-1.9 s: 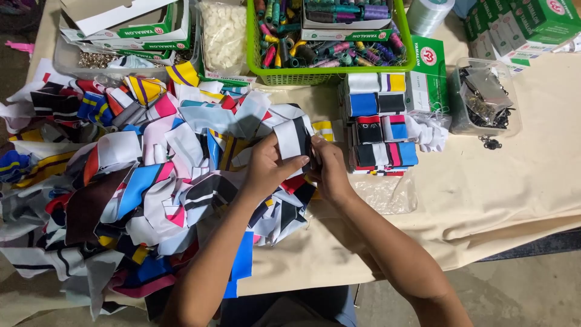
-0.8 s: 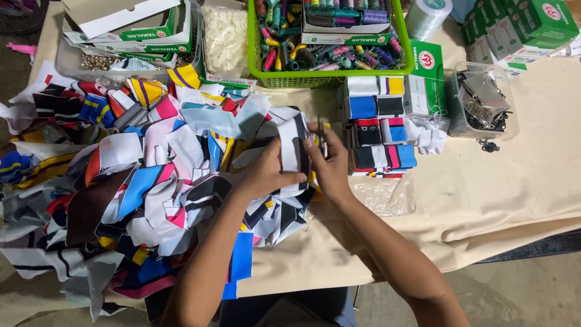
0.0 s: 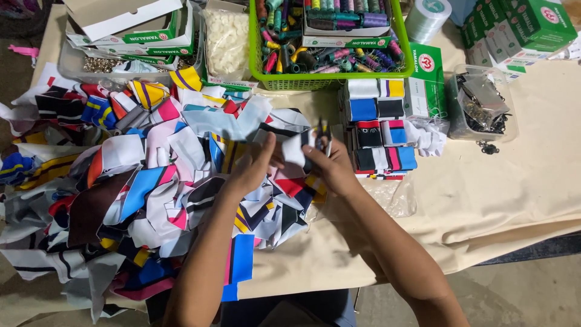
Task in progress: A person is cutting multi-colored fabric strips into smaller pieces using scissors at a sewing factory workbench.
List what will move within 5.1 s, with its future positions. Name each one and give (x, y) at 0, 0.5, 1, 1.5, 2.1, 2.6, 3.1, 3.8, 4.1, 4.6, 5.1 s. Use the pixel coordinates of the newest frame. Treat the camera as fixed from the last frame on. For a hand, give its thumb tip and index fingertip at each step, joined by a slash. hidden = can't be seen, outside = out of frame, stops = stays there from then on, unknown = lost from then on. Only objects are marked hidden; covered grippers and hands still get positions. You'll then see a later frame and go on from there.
white fabric strip with black stripe: (292, 149) (286, 154) (280, 148) (273, 141) (270, 134) (276, 137) (283, 139) (285, 141) (286, 141) stops
small metal thread snips: (323, 138) (315, 145) (309, 148) (321, 146) (299, 149) (302, 150) (306, 154) (308, 154) stops
left hand: (288, 130)/(284, 153) (283, 138)/(270, 146) (287, 137)/(289, 158) (273, 130)/(271, 128) (284, 141)/(274, 127) (291, 149)/(280, 132) (299, 153)/(288, 136) (301, 158)/(290, 139) (303, 159)/(292, 139) (306, 162)/(296, 139) (306, 164)/(297, 142)
right hand: (299, 144)/(304, 150) (293, 154)/(300, 160) (295, 150)/(298, 155) (305, 140)/(309, 128) (302, 144)/(292, 164) (303, 145)/(303, 167) (306, 145)/(303, 165) (307, 147)/(305, 165) (307, 147)/(306, 165) stops

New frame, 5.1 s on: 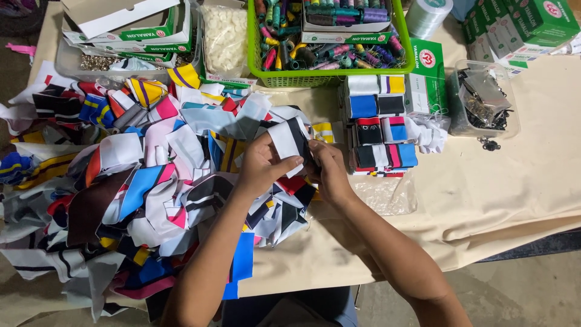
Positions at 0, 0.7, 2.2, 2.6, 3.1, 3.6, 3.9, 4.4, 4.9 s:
white fabric strip with black stripe: (290, 142) (291, 143) (294, 145) (293, 146) (294, 146) (294, 146) (296, 147) (289, 142) (295, 159)
left hand: (306, 162)/(297, 139) (307, 161)/(298, 139) (311, 168)/(305, 144) (311, 169)/(304, 143) (312, 170)/(305, 142) (312, 170)/(305, 142) (312, 170)/(304, 143) (302, 166)/(297, 140) (303, 190)/(299, 155)
right hand: (311, 143)/(309, 161) (311, 141)/(311, 161) (314, 137)/(310, 160) (314, 139)/(312, 160) (316, 135)/(312, 157) (317, 135)/(314, 156) (317, 134)/(314, 156) (316, 136)/(312, 155) (305, 143)/(305, 150)

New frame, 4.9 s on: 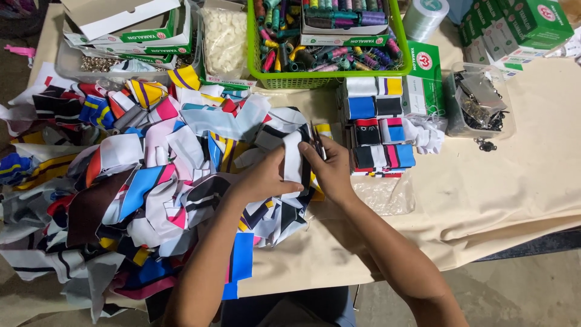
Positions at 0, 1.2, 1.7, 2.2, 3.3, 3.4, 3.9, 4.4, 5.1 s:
white fabric strip with black stripe: (294, 159) (274, 151) (285, 145) (290, 143) (300, 158) (299, 159) (287, 138) (295, 156) (272, 140)
small metal thread snips: (318, 144) (311, 143) (323, 144) (315, 140) (331, 134) (328, 135) (321, 136) (321, 137) (315, 147)
left hand: (302, 190)/(298, 155) (262, 124)/(268, 149) (298, 149)/(289, 142) (312, 167)/(298, 137) (296, 135)/(300, 164) (310, 132)/(305, 150) (302, 142)/(291, 130) (310, 134)/(297, 135) (263, 130)/(256, 118)
right hand: (304, 143)/(304, 149) (291, 150)/(291, 154) (309, 136)/(305, 127) (300, 147)/(306, 157) (307, 138)/(306, 137) (306, 141)/(308, 139) (299, 144)/(299, 143) (304, 146)/(305, 150) (320, 133)/(308, 137)

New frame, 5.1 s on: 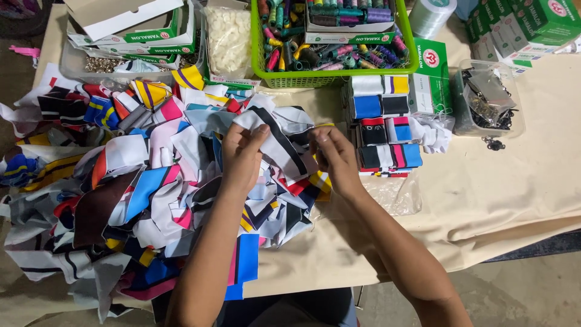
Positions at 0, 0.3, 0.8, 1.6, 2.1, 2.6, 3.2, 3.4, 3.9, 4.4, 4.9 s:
white fabric strip with black stripe: (275, 141) (265, 132) (263, 131) (275, 135) (264, 132) (284, 135) (291, 147) (293, 156) (296, 158) (285, 157) (278, 150)
small metal thread snips: (319, 147) (300, 148) (299, 148) (305, 147) (307, 150) (312, 152) (316, 151) (317, 147) (316, 150) (322, 148) (317, 140)
left hand: (266, 131)/(259, 119) (276, 139)/(262, 117) (283, 141)/(265, 112) (299, 152)/(284, 121) (288, 141)/(260, 110) (304, 166)/(289, 130) (298, 139)/(294, 136) (285, 128)/(291, 128) (301, 146)/(299, 165) (282, 130)/(288, 143) (279, 134)/(279, 129)
right hand: (324, 133)/(311, 137) (308, 142)/(297, 149) (304, 142)/(294, 158) (312, 140)/(304, 169) (306, 139)/(302, 164) (297, 152)/(298, 150) (298, 147)/(298, 152) (301, 144)/(301, 149) (303, 148)/(299, 147) (307, 141)/(305, 141) (321, 133)/(309, 129)

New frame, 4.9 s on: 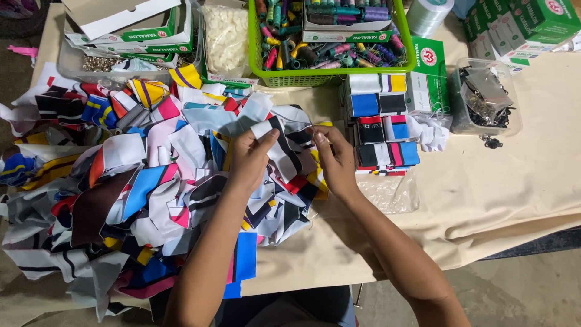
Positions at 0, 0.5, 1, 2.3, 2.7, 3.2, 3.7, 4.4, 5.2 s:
small metal thread snips: (316, 138) (295, 147) (300, 148) (306, 153) (307, 154) (306, 153) (304, 153) (305, 153) (308, 155)
left hand: (278, 131)/(278, 127) (280, 133)/(275, 124) (294, 138)/(289, 131) (301, 144)/(296, 132) (303, 142)/(295, 129) (304, 144)/(295, 128) (306, 143)/(295, 128) (304, 144)/(296, 128) (306, 149)/(300, 132)
right hand: (320, 131)/(308, 127) (300, 144)/(292, 160) (305, 144)/(297, 159) (308, 141)/(305, 161) (311, 142)/(301, 159) (308, 145)/(302, 161) (306, 145)/(304, 163) (307, 144)/(306, 162) (310, 144)/(309, 164)

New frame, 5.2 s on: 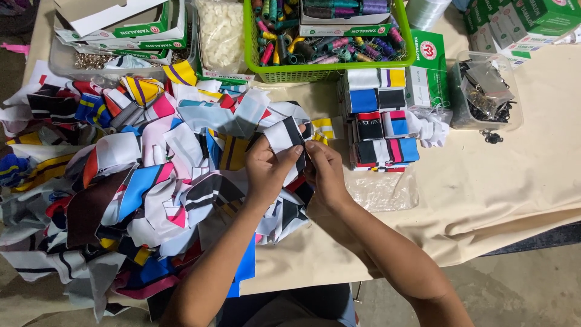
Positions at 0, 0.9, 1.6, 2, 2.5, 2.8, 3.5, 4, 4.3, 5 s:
white fabric strip with black stripe: (285, 142) (290, 144) (290, 144) (292, 145) (289, 140) (258, 128) (280, 140) (290, 148) (293, 151) (283, 140)
small metal thread snips: (307, 153) (311, 152) (311, 151) (314, 152) (313, 148) (311, 146) (318, 144) (318, 139) (322, 138) (323, 137)
left hand: (304, 147)/(298, 130) (311, 148)/(304, 136) (310, 149)/(303, 136) (314, 154)/(305, 139) (309, 150)/(298, 135) (280, 132)/(261, 108) (270, 125)/(257, 110) (287, 132)/(291, 134) (286, 132)/(291, 124) (302, 142)/(295, 124)
right hand: (309, 142)/(307, 162) (312, 140)/(309, 160) (311, 139)/(310, 160) (311, 133)/(307, 154) (316, 136)/(307, 155) (312, 129)/(304, 149) (297, 153)/(299, 154) (299, 151)/(304, 153) (298, 147)/(306, 150) (303, 146)/(304, 135)

